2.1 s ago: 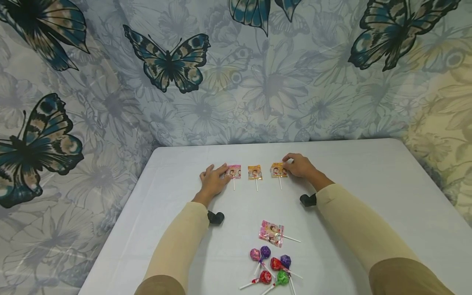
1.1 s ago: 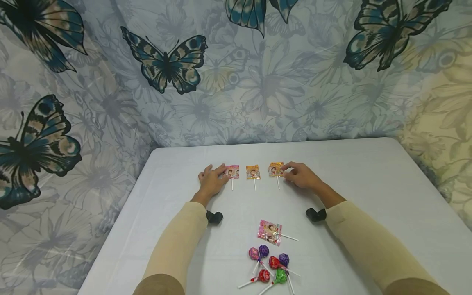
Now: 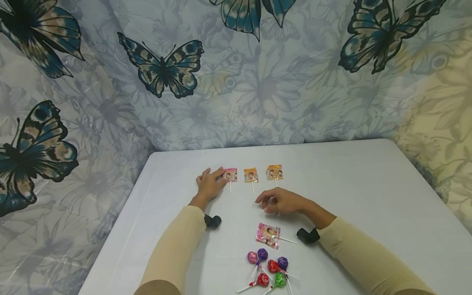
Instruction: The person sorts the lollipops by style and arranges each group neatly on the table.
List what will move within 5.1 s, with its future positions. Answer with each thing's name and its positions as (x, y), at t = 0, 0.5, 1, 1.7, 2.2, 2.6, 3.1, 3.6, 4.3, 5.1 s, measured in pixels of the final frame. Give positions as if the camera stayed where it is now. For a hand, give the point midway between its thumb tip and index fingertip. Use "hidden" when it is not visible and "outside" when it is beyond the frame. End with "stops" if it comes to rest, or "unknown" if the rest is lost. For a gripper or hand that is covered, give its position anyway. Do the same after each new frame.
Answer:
flat lollipop in pink wrapper: (268, 235) (268, 235) (268, 235) (268, 236) (268, 236) (272, 239) (272, 240) (269, 233) (272, 221) (287, 192)
right hand: (267, 209) (264, 218) (263, 222) (267, 227) (268, 229) (270, 229) (271, 230) (270, 222) (275, 209) (294, 184)

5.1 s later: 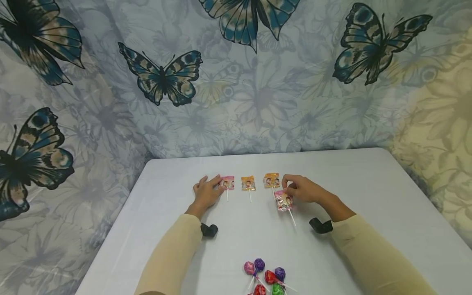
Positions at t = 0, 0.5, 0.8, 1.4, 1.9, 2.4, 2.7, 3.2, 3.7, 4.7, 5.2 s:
flat lollipop in pink wrapper: (284, 200) (296, 181) stops
right hand: (291, 191) (305, 174) (306, 171) (304, 173) (304, 173) (303, 173) (304, 174) (305, 172) (306, 172) (309, 173) (308, 177)

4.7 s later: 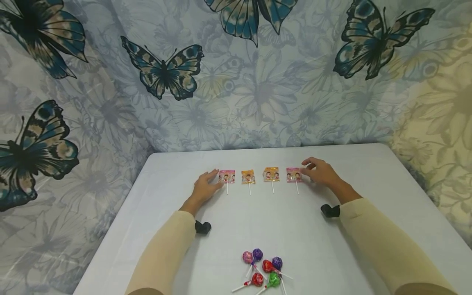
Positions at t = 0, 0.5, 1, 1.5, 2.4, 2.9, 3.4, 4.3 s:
left hand: (226, 176) (227, 182) (237, 199) (246, 221) (257, 248) (257, 254) (255, 258) (255, 251)
right hand: (309, 168) (307, 172) (302, 185) (295, 203) (283, 233) (281, 249) (284, 264) (282, 261)

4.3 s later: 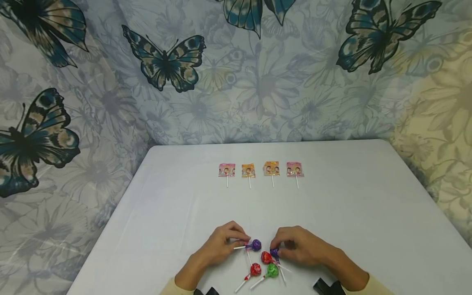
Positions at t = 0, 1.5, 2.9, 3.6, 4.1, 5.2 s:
pink ball lollipop: (246, 243) (240, 233) (220, 199) stops
purple ball lollipop: (275, 253) (275, 250) (275, 251) (275, 249) (275, 249) (277, 238)
left hand: (255, 244) (248, 232) (227, 198) stops
right hand: (281, 253) (280, 252) (279, 252) (279, 252) (279, 250) (283, 239)

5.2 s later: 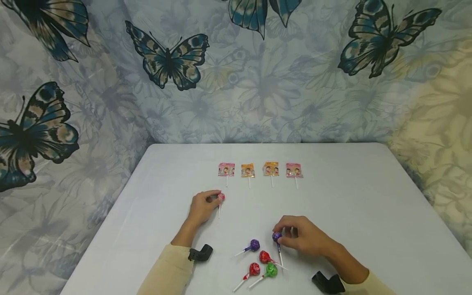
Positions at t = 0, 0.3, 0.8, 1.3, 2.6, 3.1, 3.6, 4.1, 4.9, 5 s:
purple ball lollipop: (277, 238) (276, 231) (267, 217) (254, 203) (234, 198) stops
right hand: (283, 240) (281, 231) (273, 218) (258, 204) (239, 198) stops

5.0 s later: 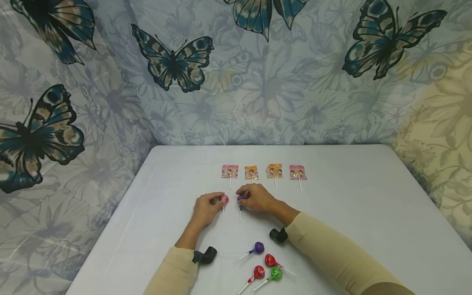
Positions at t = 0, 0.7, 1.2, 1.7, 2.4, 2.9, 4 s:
right hand: (243, 200) (242, 201) (247, 200) (253, 207) (264, 234) (264, 248) (266, 249)

